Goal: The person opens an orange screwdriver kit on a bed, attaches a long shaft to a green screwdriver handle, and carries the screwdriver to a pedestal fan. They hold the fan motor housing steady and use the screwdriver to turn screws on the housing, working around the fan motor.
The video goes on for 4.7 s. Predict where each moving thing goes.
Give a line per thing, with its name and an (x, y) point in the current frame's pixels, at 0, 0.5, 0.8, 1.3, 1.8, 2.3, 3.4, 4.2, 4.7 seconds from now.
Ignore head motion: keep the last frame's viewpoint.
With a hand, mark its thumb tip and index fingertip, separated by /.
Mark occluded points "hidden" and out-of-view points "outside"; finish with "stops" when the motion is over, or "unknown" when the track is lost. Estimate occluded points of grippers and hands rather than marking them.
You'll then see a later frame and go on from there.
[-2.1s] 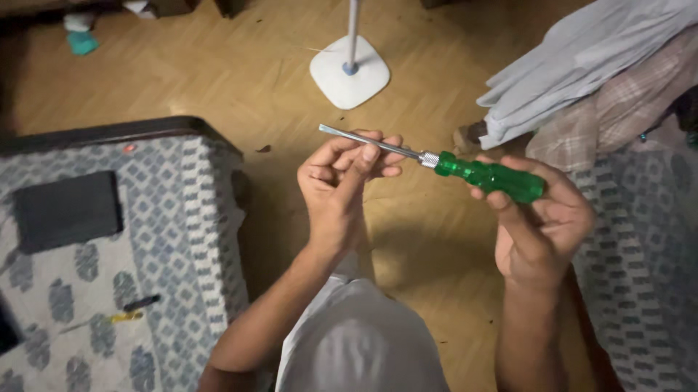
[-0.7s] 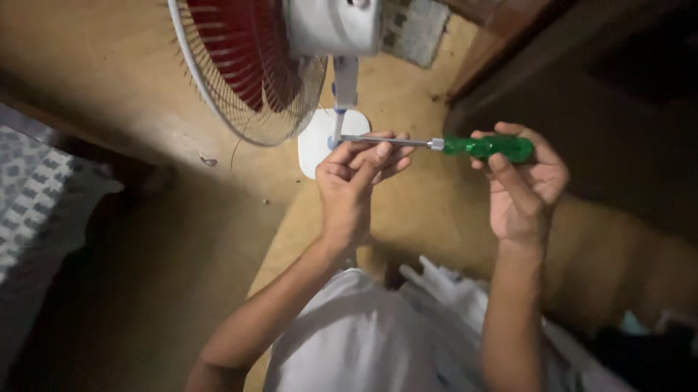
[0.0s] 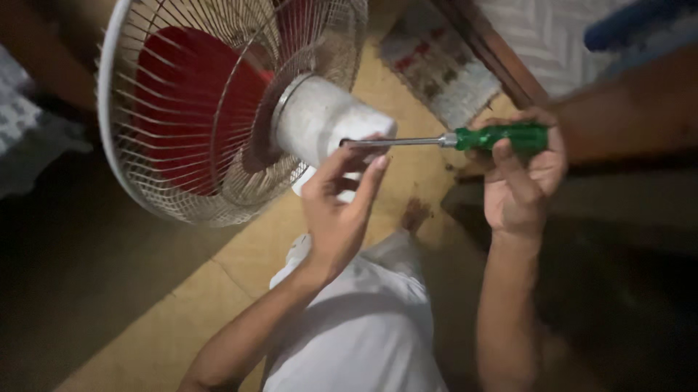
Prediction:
green-handled screwdriver: (462, 139) (407, 102) (361, 106) (315, 130) (296, 145) (294, 156) (294, 160) (299, 167) (299, 168)
white pedestal fan with red blades: (289, 118) (289, 118) (198, 203) (203, 208) (248, 208) (270, 205) stops
left hand: (378, 163)/(370, 140) (252, 237)/(239, 226) (255, 290)/(235, 278) (283, 212)/(278, 230) (274, 212)/(269, 237) (278, 217)/(268, 245) (279, 218)/(269, 240) (277, 212)/(267, 232) (278, 215)/(277, 231)
right hand: (498, 142)/(516, 121) (438, 82)/(439, 54) (385, 86)/(384, 58) (326, 119)/(323, 106) (303, 134)/(296, 136) (298, 142)/(292, 147) (298, 148)/(291, 152) (299, 156)/(314, 156) (306, 162)/(314, 151)

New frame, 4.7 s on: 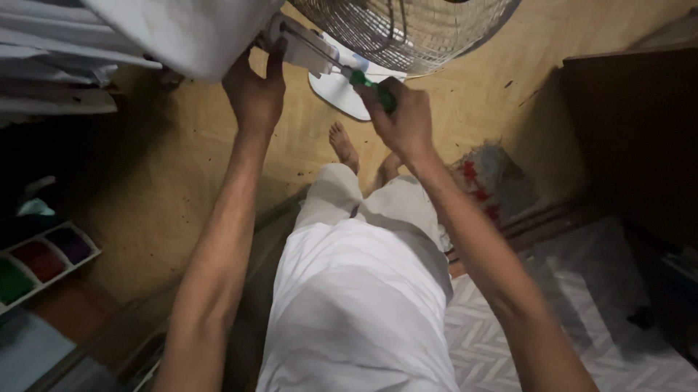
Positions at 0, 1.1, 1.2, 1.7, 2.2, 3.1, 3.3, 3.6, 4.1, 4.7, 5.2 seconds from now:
green-handled screwdriver: (357, 77) (373, 76) (373, 73) (363, 62) (359, 79) (360, 87) (371, 88) (372, 88) (357, 87) (368, 89) (360, 77)
white pedestal fan with red blades: (286, 24) outside outside outside outside outside outside outside outside outside outside
left hand: (286, 35)/(263, 29) (288, 39)/(257, 19) (293, 44)/(271, 24) (278, 34)/(247, 15) (273, 38)/(236, 18) (280, 46)/(238, 22) (291, 52)/(256, 32) (286, 48)/(246, 22) (287, 48)/(243, 23) (290, 40)/(254, 20) (287, 37)/(252, 14)
right hand: (362, 91)/(380, 103) (392, 86)/(393, 70) (393, 83)/(393, 71) (400, 62)/(394, 73) (381, 73)/(358, 106) (365, 105)/(369, 75) (387, 98)/(379, 89) (388, 93)/(379, 95) (360, 93)/(350, 64) (377, 95)/(369, 78) (373, 87)/(361, 63)

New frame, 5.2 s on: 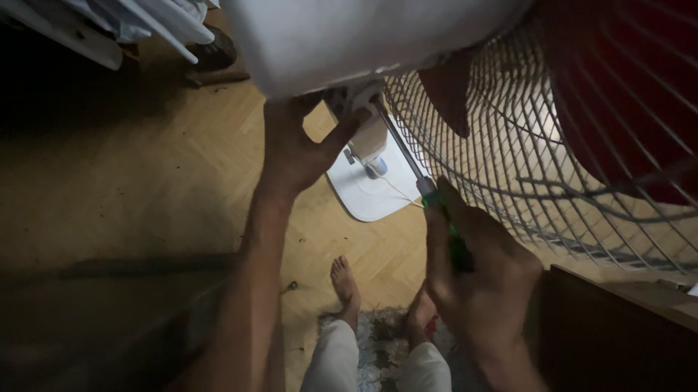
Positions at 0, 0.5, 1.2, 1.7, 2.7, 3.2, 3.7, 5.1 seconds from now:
white pedestal fan with red blades: (431, 65) (432, 66) (434, 63) (437, 64) (443, 49) (444, 54) stops
left hand: (366, 116)/(345, 79) (363, 110)/(343, 69) (368, 107)/(338, 67) (367, 104)/(338, 56) (372, 104)/(345, 57) (370, 105)/(347, 66) (368, 111)/(354, 75) (377, 106)/(357, 64)
right hand: (438, 216)/(444, 187) (428, 221)/(431, 194) (455, 212)/(434, 196) (462, 204)/(429, 200) (440, 207)/(456, 178) (454, 195)/(411, 195) (421, 202)/(442, 175) (450, 194)/(455, 178)

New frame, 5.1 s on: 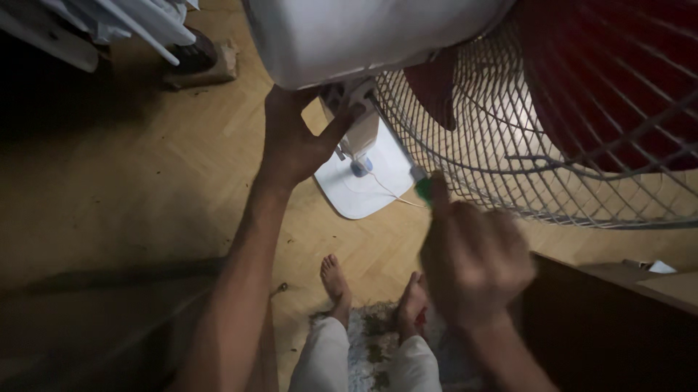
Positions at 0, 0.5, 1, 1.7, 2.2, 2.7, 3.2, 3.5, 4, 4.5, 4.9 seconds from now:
green-handled screwdriver: (424, 187) (419, 192) (413, 194) (419, 197) (420, 189) (412, 191) (401, 189) (411, 186) (413, 188) (405, 192) (410, 187)
white pedestal fan with red blades: (423, 60) (420, 63) (420, 68) (418, 74) (419, 66) (425, 64) (418, 60) stops
left hand: (361, 108)/(341, 68) (354, 110)/(331, 68) (356, 110)/(338, 74) (354, 115)/(333, 83) (350, 124)/(321, 58) (280, 86)/outside (282, 80)/outside (283, 92)/outside (273, 104)/outside (275, 99)/outside (282, 95)/outside
right hand: (432, 189)/(436, 174) (423, 210)/(435, 183) (422, 202)/(398, 214) (429, 214)/(425, 191) (431, 211)/(421, 189) (431, 207)/(405, 202) (406, 208)/(415, 178) (433, 201)/(438, 182) (415, 210)/(436, 192) (423, 196)/(395, 202) (405, 201)/(424, 190)

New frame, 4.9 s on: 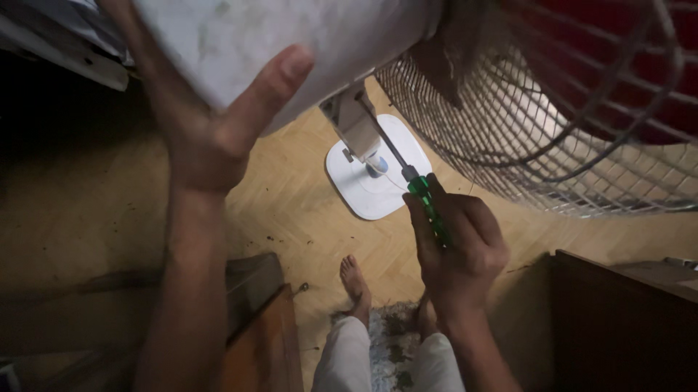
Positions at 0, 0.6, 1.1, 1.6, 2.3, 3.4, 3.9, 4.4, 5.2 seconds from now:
left hand: (285, 101)/(150, 2) (280, 100)/outside (282, 108)/(125, 11) (277, 108)/(122, 16) (302, 97)/outside (291, 82)/outside (274, 83)/outside (270, 89)/outside (286, 85)/outside
right hand: (413, 201)/(432, 188) (437, 204)/(435, 183) (457, 192)/(421, 207) (423, 201)/(432, 176) (423, 211)/(436, 191) (430, 192)/(429, 172) (421, 207)/(420, 189) (420, 205)/(425, 178) (431, 189)/(388, 203)

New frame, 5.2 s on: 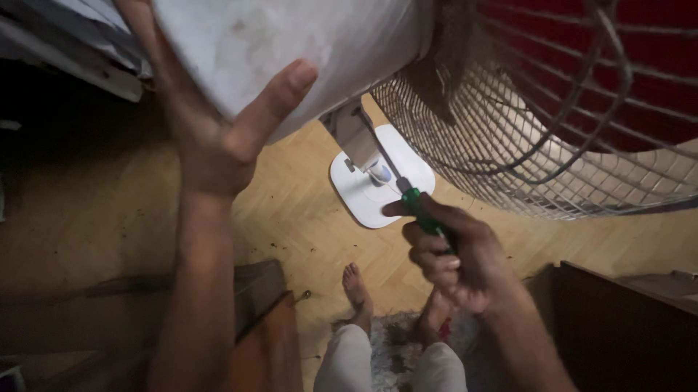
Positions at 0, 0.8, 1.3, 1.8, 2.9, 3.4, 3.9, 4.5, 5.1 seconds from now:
green-handled screwdriver: (411, 197) (411, 190) (416, 186) (420, 182) (427, 187) (416, 199) (426, 235) (434, 204) (437, 166)
white pedestal fan with red blades: (409, 71) (401, 74) (410, 66) (412, 65) (416, 64) (423, 67) (423, 59) (438, 12) (439, 30)
left hand: (294, 102)/(156, 3) (275, 103)/(184, 7) (313, 80)/outside (314, 83)/outside (318, 85)/outside (297, 96)/(187, 5) (321, 103)/outside (380, 104)/(269, 6) (384, 122)/(288, 34)
right hand: (431, 200)/(389, 212) (408, 206)/(421, 205) (433, 203)/(417, 173) (436, 187)/(420, 182) (434, 206)/(450, 191) (427, 221)/(430, 192) (435, 250)/(429, 227) (402, 189)/(401, 188) (392, 130)/(408, 179)

